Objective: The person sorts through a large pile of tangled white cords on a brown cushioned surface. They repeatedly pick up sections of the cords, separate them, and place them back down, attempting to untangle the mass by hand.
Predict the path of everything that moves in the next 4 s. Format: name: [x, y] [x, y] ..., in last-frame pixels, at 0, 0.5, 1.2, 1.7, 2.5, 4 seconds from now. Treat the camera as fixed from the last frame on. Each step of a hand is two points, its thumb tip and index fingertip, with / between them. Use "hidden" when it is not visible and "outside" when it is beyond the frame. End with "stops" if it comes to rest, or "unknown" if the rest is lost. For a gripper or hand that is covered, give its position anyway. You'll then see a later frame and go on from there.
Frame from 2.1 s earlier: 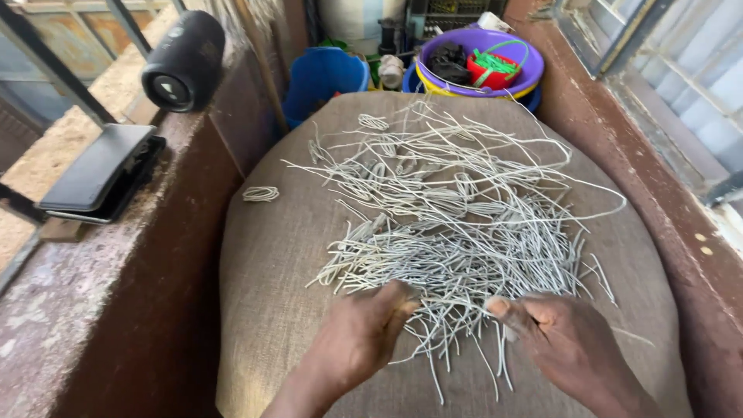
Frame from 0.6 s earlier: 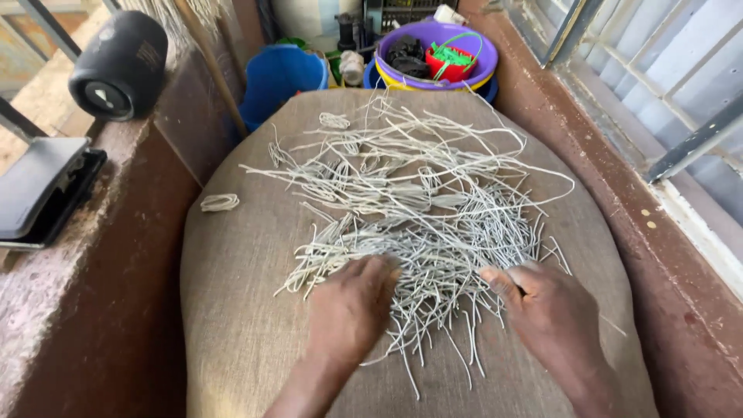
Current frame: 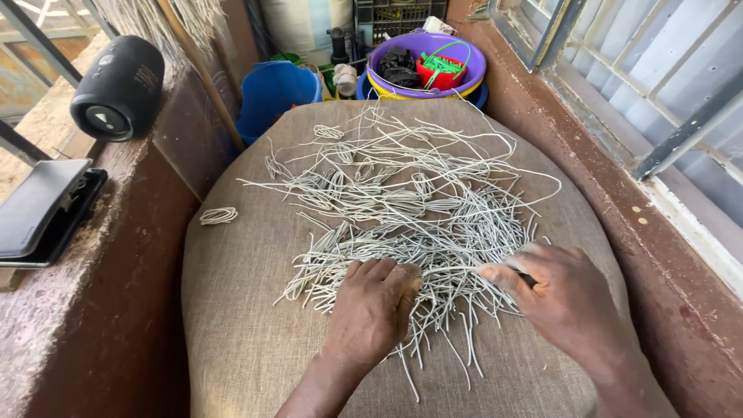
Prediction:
short white cord: [453, 271] [428, 281] [444, 279] [436, 273] [414, 256] [425, 266]
left hand: [418, 281]/[417, 281] [406, 271]/[409, 291] [380, 285]/[407, 273] [378, 275]/[404, 253] [408, 266]/[418, 248] [389, 271]/[398, 268]
right hand: [487, 275]/[507, 286] [446, 295]/[442, 328] [476, 289]/[469, 276] [464, 283]/[456, 275] [417, 301]/[408, 324] [462, 283]/[452, 266]

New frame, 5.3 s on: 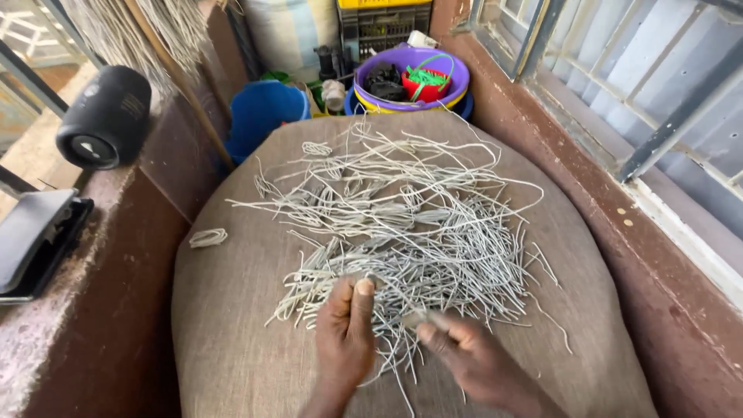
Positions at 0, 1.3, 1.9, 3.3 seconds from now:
short white cord: [397, 300] [439, 313] [429, 313] hidden
left hand: [367, 287]/[384, 296] [429, 321]/[443, 314] [420, 325]/[428, 315] [389, 281]/[378, 240]
right hand: [422, 330]/[400, 321] [460, 312]/[454, 331] [444, 315]/[437, 341] [414, 295]/[407, 279]

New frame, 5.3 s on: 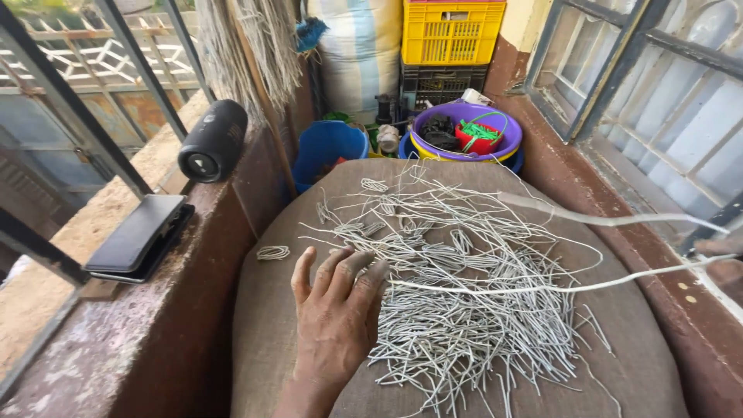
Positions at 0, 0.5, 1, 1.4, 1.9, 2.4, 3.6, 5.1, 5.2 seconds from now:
long white cord: hidden [560, 247] [538, 267] [437, 338] [471, 310] [517, 297] [514, 303] [517, 292] [506, 297]
left hand: [380, 279]/[383, 257] [371, 302]/[379, 291] [389, 323]/[392, 312] [371, 309]/[387, 302] [380, 335]/[394, 322] [405, 338]/[416, 330] [398, 302]/[404, 281] [400, 323]/[407, 325] [408, 324]/[409, 317]

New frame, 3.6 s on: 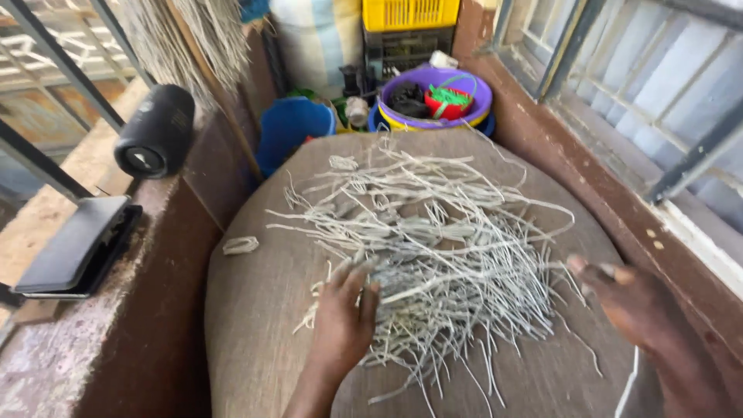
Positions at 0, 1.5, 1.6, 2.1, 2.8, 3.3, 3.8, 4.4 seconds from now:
long white cord: [488, 272] [489, 261] [478, 268] [475, 250] [478, 249] [491, 246] [483, 254] [467, 251]
left hand: [371, 285]/[375, 262] [375, 306]/[382, 307] [379, 308]/[380, 301] [369, 294]/[370, 305] [369, 298]/[380, 301] [398, 292]/[402, 255] [425, 296]/[426, 293] [403, 292]/[413, 310]
right hand: [572, 264]/[575, 289] [573, 253]/[571, 277] [562, 247]/[556, 277] [560, 245]/[551, 262] [569, 232]/[566, 256] [571, 240]/[555, 268] [540, 242]/[531, 265] [513, 240]/[555, 273]

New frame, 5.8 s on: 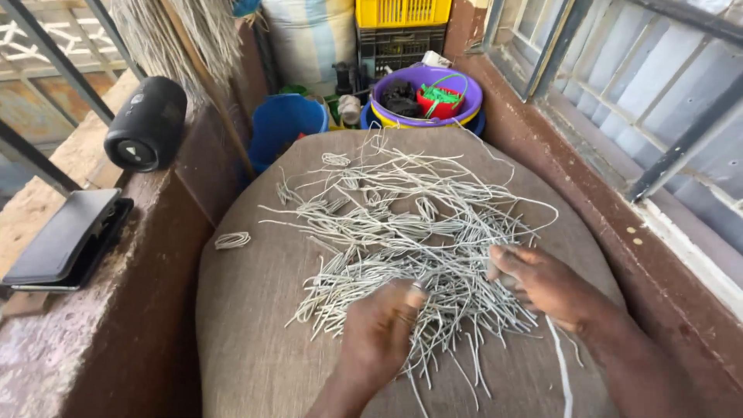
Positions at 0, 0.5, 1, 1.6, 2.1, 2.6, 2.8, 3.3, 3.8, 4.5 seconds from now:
long white cord: [462, 267] [465, 266] [460, 276] [437, 281] [434, 284] [426, 289] [435, 302] [442, 299] [453, 295] [411, 319]
left hand: [416, 300]/[419, 315] [410, 275]/[422, 262] [421, 295]/[418, 336] [401, 308]/[403, 340] [402, 321]/[421, 338] [403, 316]/[421, 341] [416, 328]/[426, 355] [421, 324]/[425, 356] [436, 332]/[423, 371] [414, 319]/[413, 320]
right hand: [502, 257]/[490, 276] [502, 259]/[497, 276] [499, 276]/[484, 280] [468, 278]/[460, 287] [468, 275]/[458, 299] [451, 277]/[462, 312] [459, 291]/[486, 316] [471, 292]/[487, 331] [482, 301]/[480, 315] [441, 322]/[469, 345]

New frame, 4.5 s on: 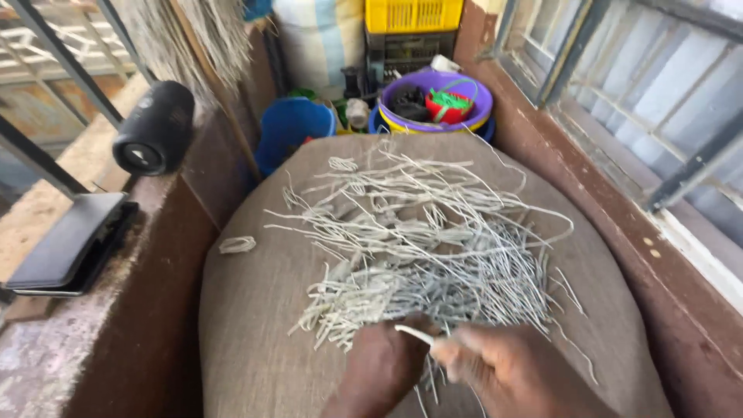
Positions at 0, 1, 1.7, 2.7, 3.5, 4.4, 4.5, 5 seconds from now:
long white cord: [420, 336] [469, 289] [458, 294] [423, 312] [450, 299] [447, 312] [458, 312] [451, 304]
left hand: [423, 335]/[422, 336] [420, 300]/[430, 321] [405, 334]/[402, 342] [386, 306]/[393, 295] [406, 326]/[427, 340] [398, 324]/[418, 333] [406, 333]/[416, 342] [410, 333]/[407, 324]
right hand: [452, 340]/[480, 364] [515, 303]/[529, 352] [501, 296]/[545, 334] [442, 327]/[485, 365] [481, 309]/[517, 333] [477, 332]/[475, 334] [498, 319]/[514, 325] [500, 316]/[497, 309]

